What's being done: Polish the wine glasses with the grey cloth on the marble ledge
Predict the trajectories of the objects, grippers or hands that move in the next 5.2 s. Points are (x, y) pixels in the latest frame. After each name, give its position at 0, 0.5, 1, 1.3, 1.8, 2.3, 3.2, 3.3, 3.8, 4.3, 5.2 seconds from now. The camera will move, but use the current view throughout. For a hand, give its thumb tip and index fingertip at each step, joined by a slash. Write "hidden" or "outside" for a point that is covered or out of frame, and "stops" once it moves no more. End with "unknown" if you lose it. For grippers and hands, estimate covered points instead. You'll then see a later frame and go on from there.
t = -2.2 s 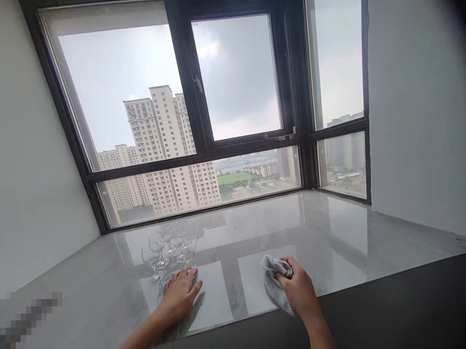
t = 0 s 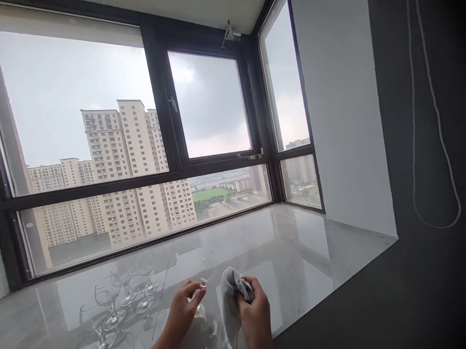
grey cloth: (233, 293) (245, 295) (244, 293) (245, 295) (244, 294) (237, 304) (233, 287) (241, 285) (239, 293) (249, 289) (245, 293)
clear wine glass: (96, 327) (96, 327) (96, 327) (96, 327) (96, 332) (229, 279) (224, 297) (230, 303) (219, 285) (205, 277) (198, 272)
clear wine glass: (199, 294) (200, 272) (204, 256) stops
left hand: (208, 287)/(205, 294) (207, 274)/(204, 280) (203, 272)/(201, 265) (117, 348)/(110, 331) (113, 328)/(110, 326) (224, 293)/(227, 281) (217, 310)/(225, 304) (219, 314)/(228, 307) (223, 293)/(224, 309) (216, 278)/(208, 295) (188, 271)/(192, 272)
right hand: (238, 290)/(237, 283) (250, 286)/(249, 281) (249, 286)/(249, 281) (249, 287)/(250, 283) (250, 288)/(251, 284) (240, 291)/(241, 284) (241, 286)/(237, 277) (246, 282)/(247, 274) (241, 286)/(243, 283) (251, 281)/(255, 280) (243, 285)/(249, 282)

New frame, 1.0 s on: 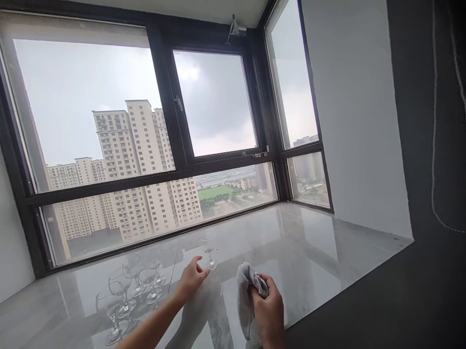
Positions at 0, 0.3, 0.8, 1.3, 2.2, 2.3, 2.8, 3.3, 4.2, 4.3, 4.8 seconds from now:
grey cloth: (248, 289) (248, 291) (248, 290) (240, 299) (236, 283) (245, 281) (243, 289) (253, 286) stops
clear wine glass: (110, 314) (110, 314) (109, 319) (233, 276) (228, 292) (233, 298) (222, 281) (209, 272) (199, 267) stops
left hand: (208, 268)/(206, 261) (128, 335)/(122, 319) (124, 317)/(122, 315) (228, 289)/(231, 277) (221, 305)/(229, 299) (223, 308)/(232, 303) (227, 289)/(228, 304) (220, 274)/(213, 290) (193, 266)/(197, 268) (176, 263)/(175, 258) (160, 269)/(135, 272)
right hand: (253, 283)/(252, 278) (253, 284)/(254, 280) (253, 285)/(254, 281) (243, 287)/(245, 281) (244, 283)/(241, 274) (250, 279)/(250, 271) (244, 283)/(247, 280) (254, 278)/(258, 277) (247, 282)/(253, 279) stops

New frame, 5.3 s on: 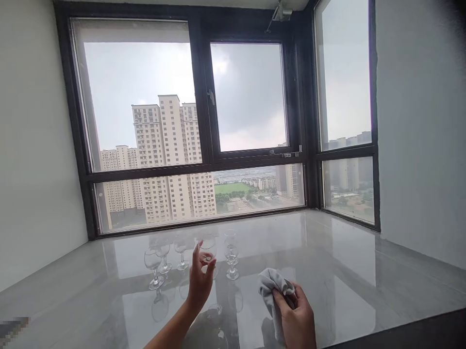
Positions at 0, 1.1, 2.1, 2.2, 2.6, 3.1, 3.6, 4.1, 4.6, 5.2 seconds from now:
grey cloth: (273, 292) (266, 293) (272, 292) (273, 292) (271, 290) (256, 298) (267, 288) (268, 300) (276, 292) (274, 292)
clear wine glass: (181, 251) (181, 251) (181, 251) (182, 250) (186, 247) (242, 268) (258, 306) (246, 281) (209, 246) (214, 252)
clear wine glass: (208, 255) (241, 280) (235, 278) stops
left hand: (213, 258)/(203, 242) (245, 295)/(242, 266) (191, 249)/(184, 248) (187, 248)/(177, 247) (190, 248)/(185, 245) (236, 282)/(238, 261) (243, 309)/(256, 300) (245, 293)/(246, 284) (216, 251)/(214, 258) (216, 257)/(215, 258)
right hand: (274, 284)/(279, 282) (268, 284)/(267, 282) (273, 285)/(275, 281) (273, 284)/(276, 281) (272, 285)/(274, 282) (254, 292)/(252, 288) (273, 287)/(270, 280) (265, 291)/(264, 291) (278, 288)/(277, 282) (276, 287)/(277, 282)

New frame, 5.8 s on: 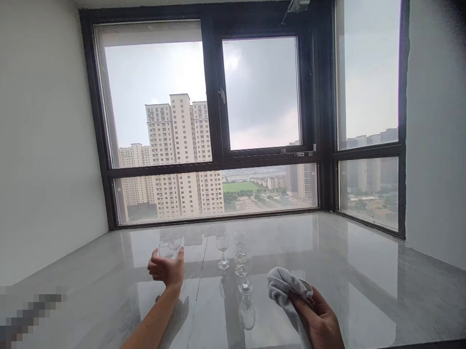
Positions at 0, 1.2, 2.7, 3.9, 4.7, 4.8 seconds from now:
grey cloth: (286, 290) (268, 294) (280, 292) (285, 292) (255, 301) (255, 301)
clear wine glass: (168, 258) (248, 293) (222, 257) stops
clear wine glass: (175, 244) (175, 244) (175, 244) (177, 249) (236, 275) (235, 275)
left hand: (180, 248)/(158, 250) (249, 302)/(246, 291) (225, 272)/(226, 267) (180, 252)/(176, 247) (237, 285)/(240, 268) unknown
right hand: (292, 290)/(291, 284) (270, 291)/(270, 287) (282, 285)/(282, 285) (287, 287)/(290, 287) (255, 292)/(255, 293) (256, 292)/(255, 292)

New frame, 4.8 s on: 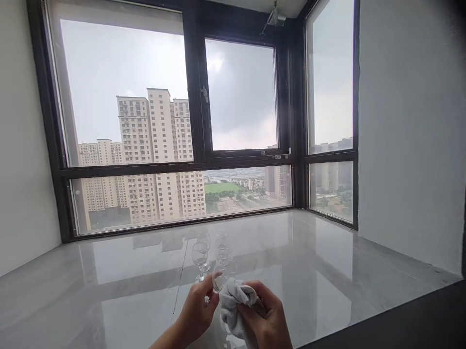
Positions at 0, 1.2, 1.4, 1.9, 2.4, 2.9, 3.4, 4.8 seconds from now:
grey cloth: (236, 305) (271, 295) (274, 297) (274, 298) (270, 297) (267, 297) (272, 299) (267, 297)
clear wine glass: (201, 260) (201, 260) (201, 260) (201, 260) (201, 260) (201, 260) (173, 274) (142, 270)
clear wine glass: (216, 280) (200, 288) (203, 287) (191, 286) (148, 256) stops
clear wine glass: (204, 246) (204, 246) (204, 246) (204, 246) (204, 246) (204, 246) (204, 246) (160, 284)
right hand: (238, 296)/(236, 295) (272, 289)/(274, 286) (275, 288)/(276, 285) (273, 290)/(274, 286) (271, 290)/(272, 286) (267, 289)/(268, 286) (272, 288)/(272, 284) (268, 289)/(268, 286)

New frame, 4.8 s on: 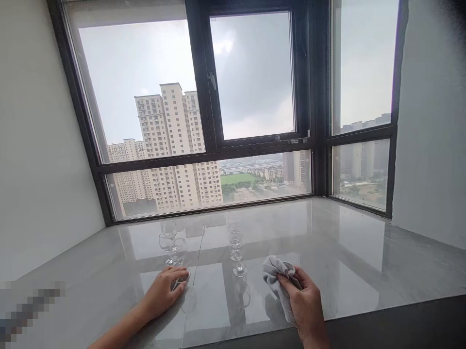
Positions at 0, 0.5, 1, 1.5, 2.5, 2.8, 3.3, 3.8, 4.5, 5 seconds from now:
clear wine glass: (236, 242) (236, 242) (236, 242) (236, 242) (236, 242) (236, 242) (236, 242) (192, 246) (184, 246) (184, 246)
clear wine glass: (181, 260) (168, 265) (158, 264) (154, 258) stops
clear wine glass: (238, 258) (238, 258) (238, 258) (238, 258) (188, 249) (187, 237) stops
left hand: (184, 281)/(191, 274) (172, 288)/(179, 273) (163, 284)/(170, 273) (176, 298)/(181, 282) (197, 267)/(197, 259) (197, 252)/(193, 247) (245, 276)/(243, 252) (204, 268)/(202, 258) (246, 266)/(243, 248) (243, 251)/(243, 245)

